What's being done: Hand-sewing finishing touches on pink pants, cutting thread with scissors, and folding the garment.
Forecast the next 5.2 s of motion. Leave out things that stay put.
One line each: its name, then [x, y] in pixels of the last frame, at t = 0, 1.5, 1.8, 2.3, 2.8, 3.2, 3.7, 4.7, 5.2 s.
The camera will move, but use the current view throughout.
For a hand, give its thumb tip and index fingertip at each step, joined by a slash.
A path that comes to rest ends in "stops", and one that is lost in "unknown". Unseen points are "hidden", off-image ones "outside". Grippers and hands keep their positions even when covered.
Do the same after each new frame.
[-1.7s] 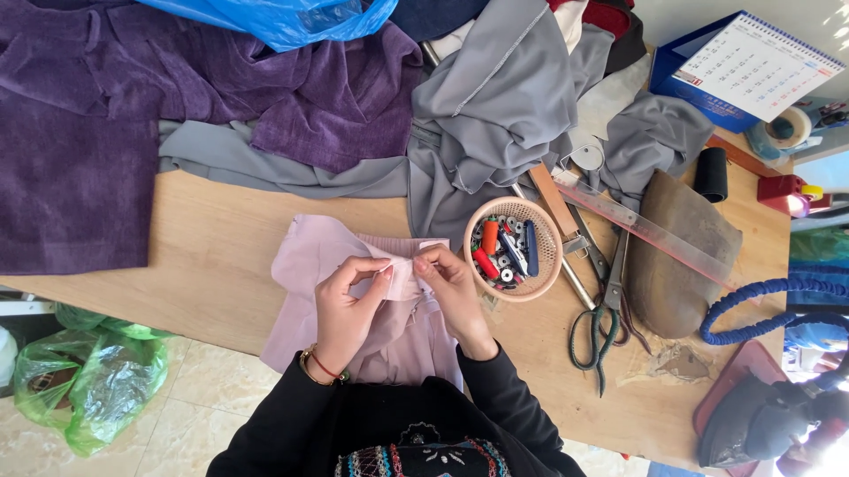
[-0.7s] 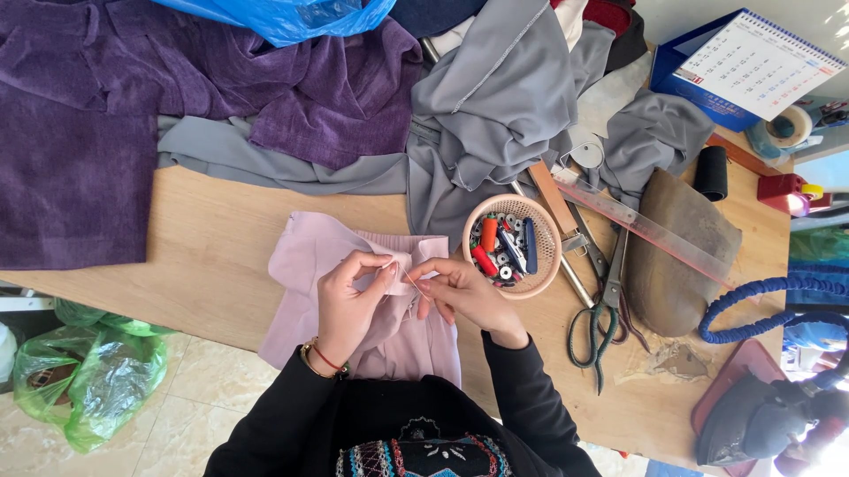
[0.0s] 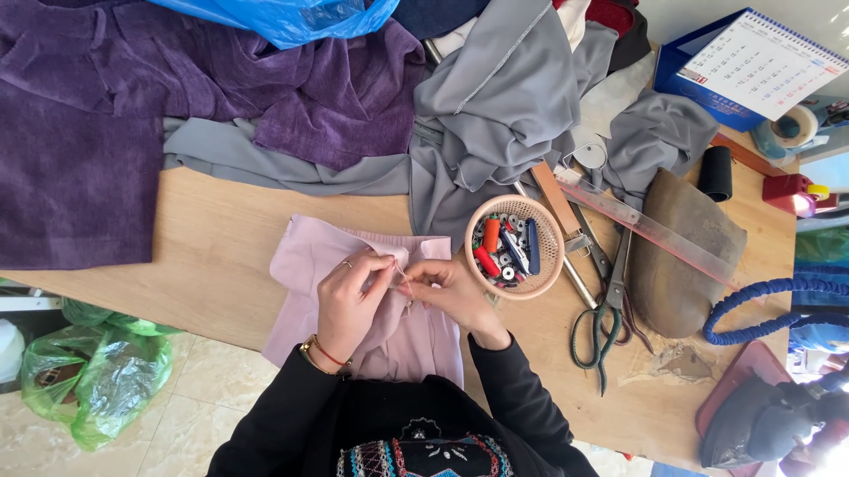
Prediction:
needle with pale thread: [401, 274] [476, 246] [461, 251] [474, 263] [484, 262] [408, 258] stops
left hand: [389, 264]/[390, 266] [386, 261]/[383, 253] [387, 260]/[384, 252] [377, 259]/[372, 251] [375, 260]/[370, 250] [391, 267]/[387, 260] [394, 267]/[391, 259] [394, 265]/[391, 260] [392, 265]/[394, 266]
right hand: [396, 289]/[395, 283] [535, 236]/[534, 242] [517, 245]/[515, 245] [526, 266]/[523, 262] [553, 271]/[552, 263] [425, 252]/[410, 251] [421, 255]/[421, 258] [414, 256]/[411, 253] [417, 262]/[414, 261]

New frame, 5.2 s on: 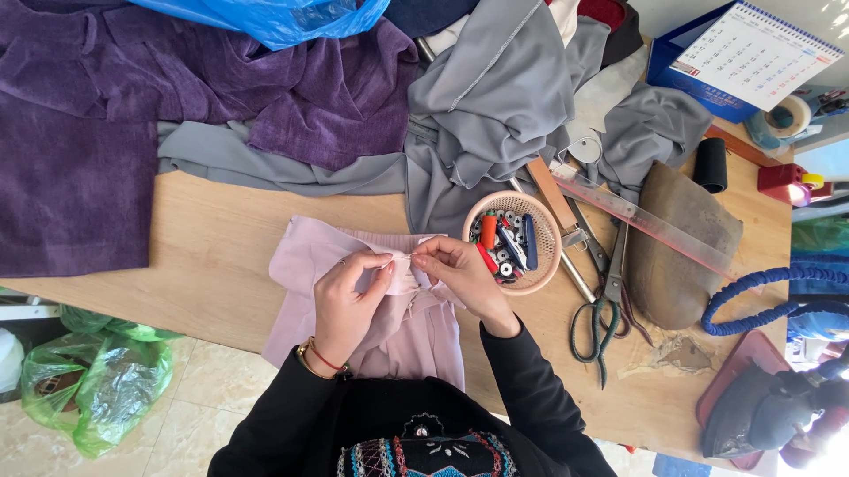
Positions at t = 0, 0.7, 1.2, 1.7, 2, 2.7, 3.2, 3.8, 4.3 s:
needle with pale thread: [406, 256] [413, 261] [414, 265] [414, 256] [413, 255] [429, 255] [415, 257] stops
left hand: [390, 263]/[391, 264] [406, 274]/[408, 254] [406, 272]/[415, 262] [393, 264]/[401, 258] [391, 260]/[399, 251] [394, 263]/[398, 249] [394, 263]/[398, 248] [397, 267]/[404, 253] [402, 268]/[405, 253]
right hand: [414, 259]/[412, 259] [416, 254]/[415, 255] [423, 255]/[423, 258] [430, 262]/[429, 256] [423, 250]/[409, 242] [446, 255]/[445, 251] [421, 264]/[436, 249] [406, 265]/[410, 260] [418, 253]/[415, 248]

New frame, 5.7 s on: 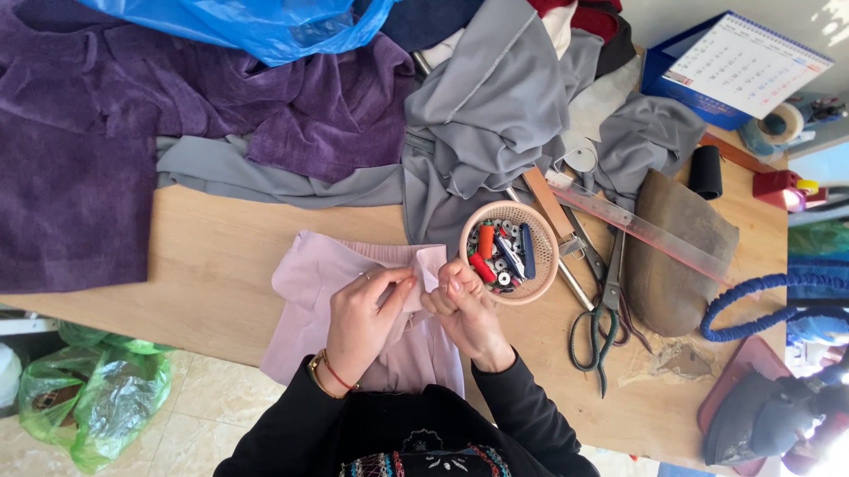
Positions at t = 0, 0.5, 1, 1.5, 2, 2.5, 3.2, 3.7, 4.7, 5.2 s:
pink pants: [391, 338] [401, 338] [397, 338] [394, 338] [379, 325] [372, 318] [374, 322] [370, 325] [371, 322] [375, 314]
needle with pale thread: [427, 277] [468, 281] [462, 276] [441, 301] hidden hidden hidden [418, 247] [408, 229] [403, 219]
green-handled tailor's scissors: [610, 299] [610, 299] [610, 299] [610, 299] [617, 297] [611, 306] [591, 388] [489, 363] [480, 348] [596, 327]
left hand: [408, 280]/[415, 275] [437, 282]/[442, 269] [431, 284]/[436, 266] [433, 286]/[438, 272] [401, 297]/[402, 297] [377, 285]/[374, 281] [398, 266]/[399, 267] [408, 244]/[408, 244] [414, 251]/[412, 251] [384, 190]/[378, 191]
right hand: [450, 278]/[446, 290] [492, 286]/[485, 295] [490, 276]/[480, 280] [452, 326]/[441, 332] [578, 347]/[597, 338] [590, 350]/[616, 331] [551, 405]/[574, 394] [467, 395]/[500, 361] [460, 383]/[490, 344] [567, 340]/[602, 333]

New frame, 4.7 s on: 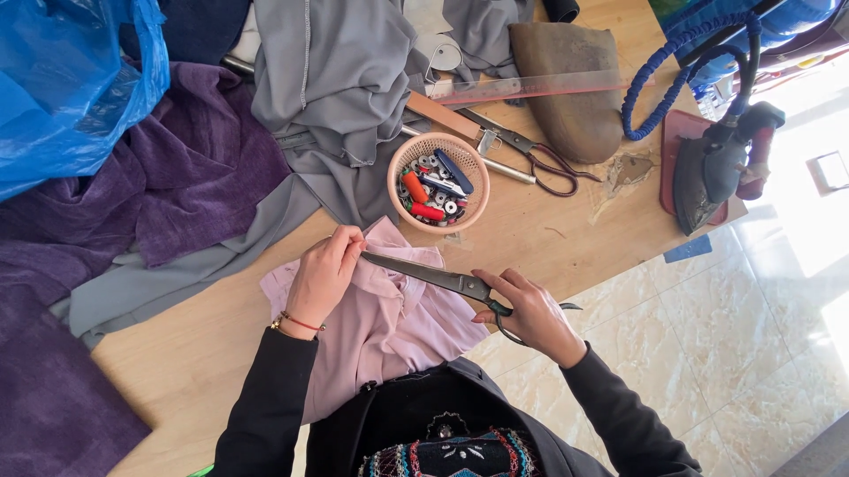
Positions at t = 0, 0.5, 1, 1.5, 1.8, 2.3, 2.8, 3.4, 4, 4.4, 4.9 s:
needle with pale thread: [341, 232] [329, 228] [300, 251] hidden hidden hidden hidden hidden hidden hidden hidden
green-handled tailor's scissors: [467, 285] [548, 199] [535, 158] [538, 165] [547, 173] [613, 212] [561, 28] outside stops
red-handled tailor's scissors: [517, 140] [517, 140] [517, 140] [517, 140] [540, 174] [605, 212] [541, 33] [464, 4] stops
pink basket of bobbins: [438, 183] [438, 183] [438, 183] [438, 183] [438, 183] [438, 183] [438, 183] [438, 183] [438, 183] [446, 184] outside
left hand: [360, 245]/[358, 246] [293, 216]/[289, 220] [257, 257]/[251, 259] [313, 294]/[311, 294] [322, 290]/[319, 292] [326, 287]/[325, 287] [321, 284]/[319, 284] [324, 286]/[324, 286] [319, 281]/[319, 281] [319, 284]/[318, 285] [315, 285]/[310, 286]
right hand: [472, 320]/[475, 273] [532, 224]/[555, 199] [526, 179]/[543, 153] [555, 190]/[557, 163] [564, 196]/[567, 173] [633, 246]/[639, 208] [593, 53]/[581, 20] outside [490, 107]/[465, 105] [491, 212]/[489, 201] [626, 1]/[634, 11]

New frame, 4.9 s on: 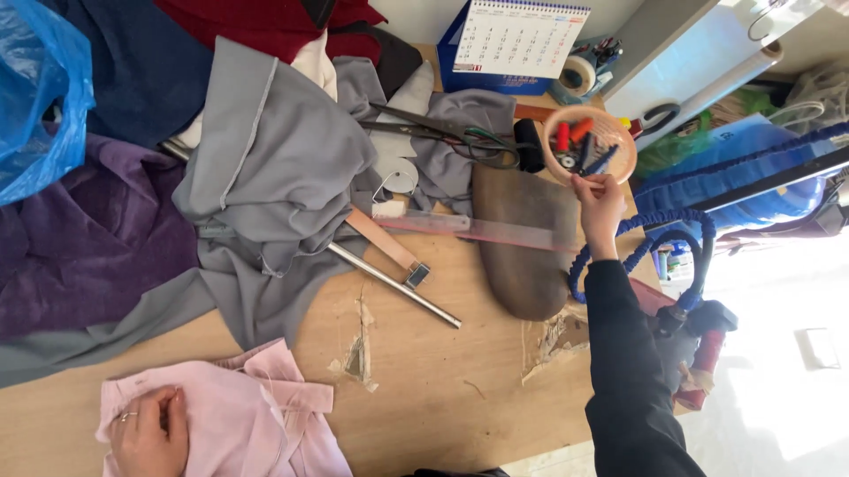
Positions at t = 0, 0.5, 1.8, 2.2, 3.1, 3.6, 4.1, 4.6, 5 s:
pink pants: [232, 424] [232, 424] [223, 456] [230, 452] outside outside outside outside outside
pink basket of bobbins: [589, 147] [570, 141] stops
left hand: [174, 392]/[170, 391] [170, 393]/[166, 392] [172, 399]/[137, 374] [184, 391]/[163, 376] outside outside outside outside outside
right hand: [575, 174]/[584, 184] [517, 185]/[528, 162] [347, 390]/[349, 389] [252, 444]/[273, 403] outside unknown

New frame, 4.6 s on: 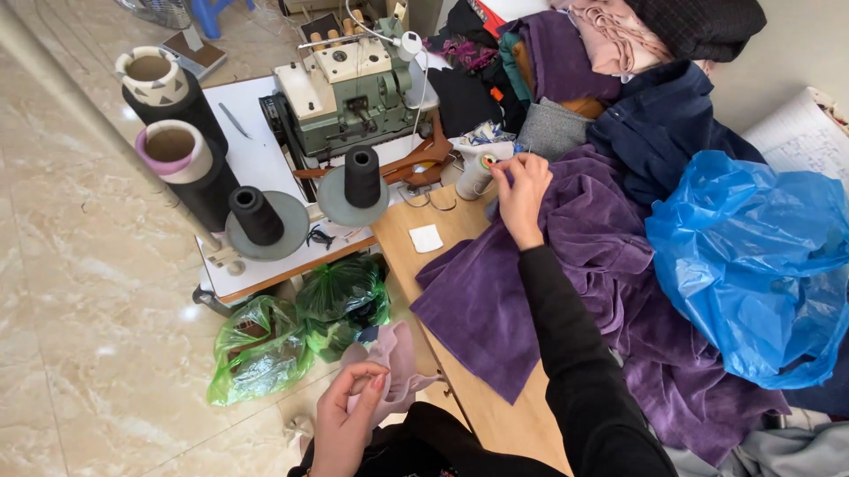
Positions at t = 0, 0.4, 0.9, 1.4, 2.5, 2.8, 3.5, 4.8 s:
pink pants: [391, 368] [397, 351] [358, 380] [417, 473] outside outside outside outside
left hand: [380, 379]/[388, 376] [383, 363]/[392, 363] [409, 381]/[417, 382] outside outside outside outside outside
right hand: [492, 167]/[496, 170] [488, 169]/[496, 173] [441, 338]/[418, 326] outside outside outside outside outside

